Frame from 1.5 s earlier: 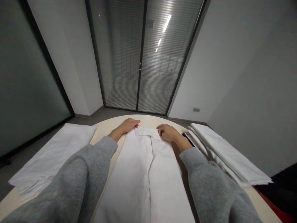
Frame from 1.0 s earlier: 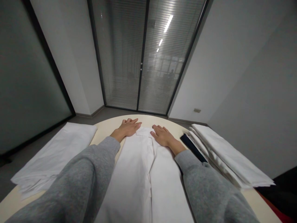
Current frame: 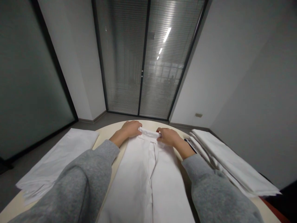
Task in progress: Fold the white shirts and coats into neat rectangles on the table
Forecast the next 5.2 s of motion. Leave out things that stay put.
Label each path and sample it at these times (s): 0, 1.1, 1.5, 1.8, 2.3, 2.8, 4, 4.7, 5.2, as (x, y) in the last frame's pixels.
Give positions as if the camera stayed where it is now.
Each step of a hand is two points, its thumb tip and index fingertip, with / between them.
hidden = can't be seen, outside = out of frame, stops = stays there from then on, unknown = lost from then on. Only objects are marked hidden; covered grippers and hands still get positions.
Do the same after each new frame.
white button-up shirt: (149, 176) (148, 169) (149, 175) (149, 175) (149, 175) (146, 222) outside (151, 194) (151, 197)
left hand: (140, 133)/(141, 131) (139, 126)/(139, 123) (144, 130)/(145, 123) (145, 132)/(147, 131) (146, 133)/(145, 129) outside outside (155, 145)/(151, 146) (153, 147)/(147, 146)
right hand: (160, 138)/(159, 133) (163, 130)/(170, 123) (162, 131)/(167, 126) (159, 134)/(160, 126) (159, 134)/(160, 128) (155, 143)/(150, 139) unknown

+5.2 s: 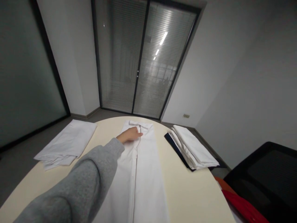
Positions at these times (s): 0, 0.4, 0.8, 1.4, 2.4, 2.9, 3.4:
white button-up shirt: (137, 170) (136, 177) (135, 174) (136, 179) (138, 182) stops
left hand: (141, 136)/(137, 136) (133, 146)/(129, 149) (134, 145)/(132, 148) (139, 147)/(136, 148) (143, 149)/(146, 140) (145, 149)/(146, 140) (146, 150)/(146, 140)

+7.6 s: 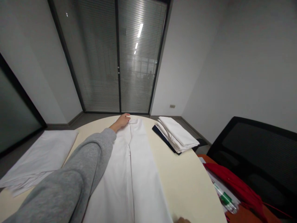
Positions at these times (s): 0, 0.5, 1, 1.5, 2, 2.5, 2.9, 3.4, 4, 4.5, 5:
white button-up shirt: (129, 165) (127, 152) (127, 150) (128, 171) (121, 204) outside hidden (123, 162) (126, 155) (126, 155) hidden

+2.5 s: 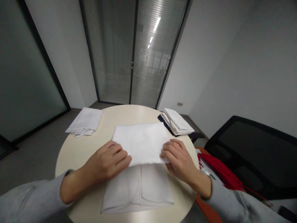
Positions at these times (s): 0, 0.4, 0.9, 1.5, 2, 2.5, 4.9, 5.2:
white button-up shirt: (140, 155) (140, 155) (137, 130) (138, 129) (137, 131) hidden (137, 166) (135, 167)
left hand: (126, 159)/(128, 161) (125, 103)/(128, 101) (142, 112)/(142, 106) (149, 128)/(148, 123) (148, 129)/(147, 123) (149, 129)/(148, 123) (126, 158)/(130, 151) (125, 160)/(131, 152)
right hand: (169, 158)/(163, 158) (159, 111)/(157, 108) (144, 103)/(146, 102) (136, 111)/(135, 109) (135, 109)/(136, 108) unknown

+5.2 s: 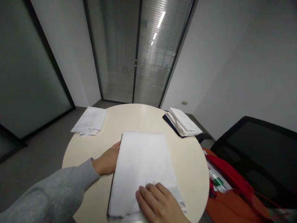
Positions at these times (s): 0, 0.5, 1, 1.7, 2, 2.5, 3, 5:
white button-up shirt: (143, 170) (146, 159) (146, 159) (146, 159) (146, 159) (146, 159) (145, 162) (138, 147)
left hand: (131, 161)/(137, 152) (132, 129)/(132, 125) (141, 142)/(143, 133) (141, 143)/(142, 133) (140, 143)/(142, 133) (140, 143)/(141, 133) (137, 141)/(138, 130) (126, 147)/(127, 144)
right hand: (142, 202)/(138, 192) (153, 195)/(150, 185) unknown

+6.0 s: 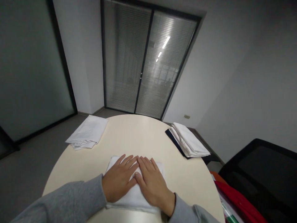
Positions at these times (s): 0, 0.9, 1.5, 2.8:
left hand: (137, 178)/(143, 162) (123, 172)/(128, 158) (117, 159)/(118, 154) (117, 179)/(124, 151)
right hand: (136, 173)/(137, 158) (126, 205)/(125, 174) (126, 201)/(125, 174) (131, 187)/(135, 163)

